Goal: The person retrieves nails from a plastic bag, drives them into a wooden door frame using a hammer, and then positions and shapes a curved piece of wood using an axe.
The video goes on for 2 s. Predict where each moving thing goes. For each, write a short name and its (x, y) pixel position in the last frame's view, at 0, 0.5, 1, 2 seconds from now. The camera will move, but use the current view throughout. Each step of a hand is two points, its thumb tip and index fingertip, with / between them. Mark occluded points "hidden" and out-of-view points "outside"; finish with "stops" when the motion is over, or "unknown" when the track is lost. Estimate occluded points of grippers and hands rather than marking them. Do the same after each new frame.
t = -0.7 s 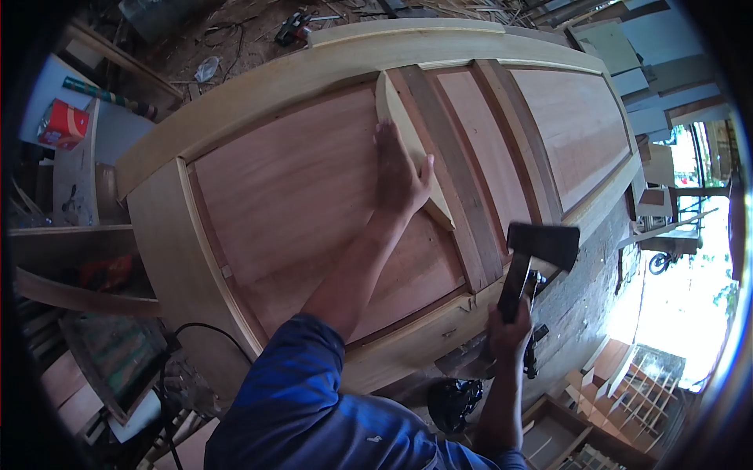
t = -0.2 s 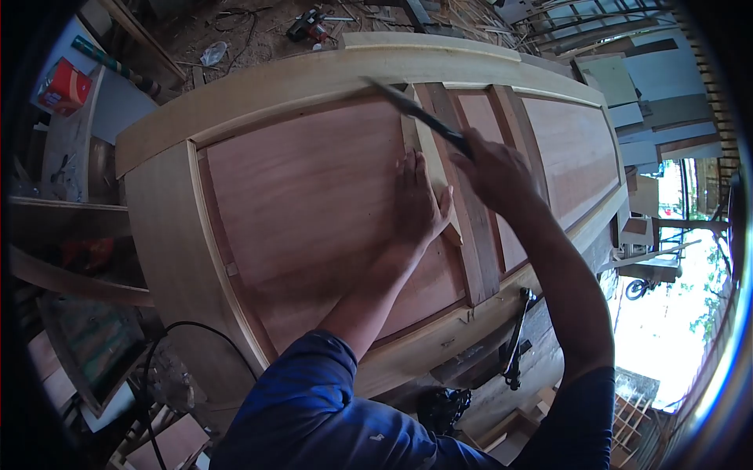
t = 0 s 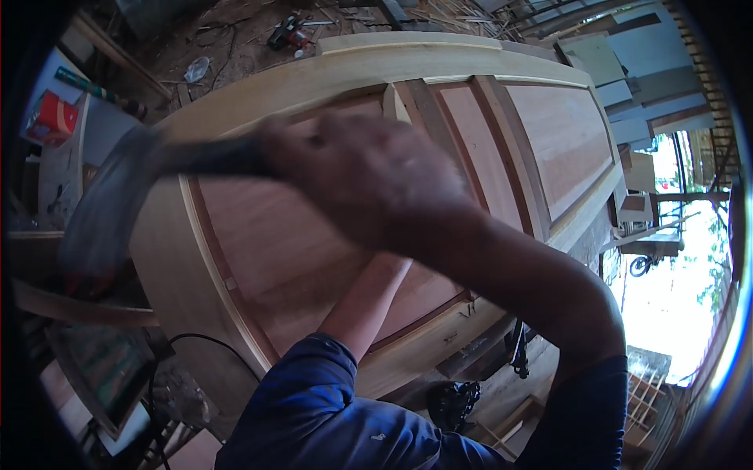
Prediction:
axe with dark handle: (165, 164) (372, 94) (262, 179) (398, 93)
left hand: (433, 191)/(404, 159) (436, 184)/(403, 151) (424, 171)/(385, 155) (437, 182)/(406, 153)
right hand: (304, 165)/(293, 135) (425, 130)/(431, 124) (376, 175)/(366, 163) (434, 138)/(437, 135)

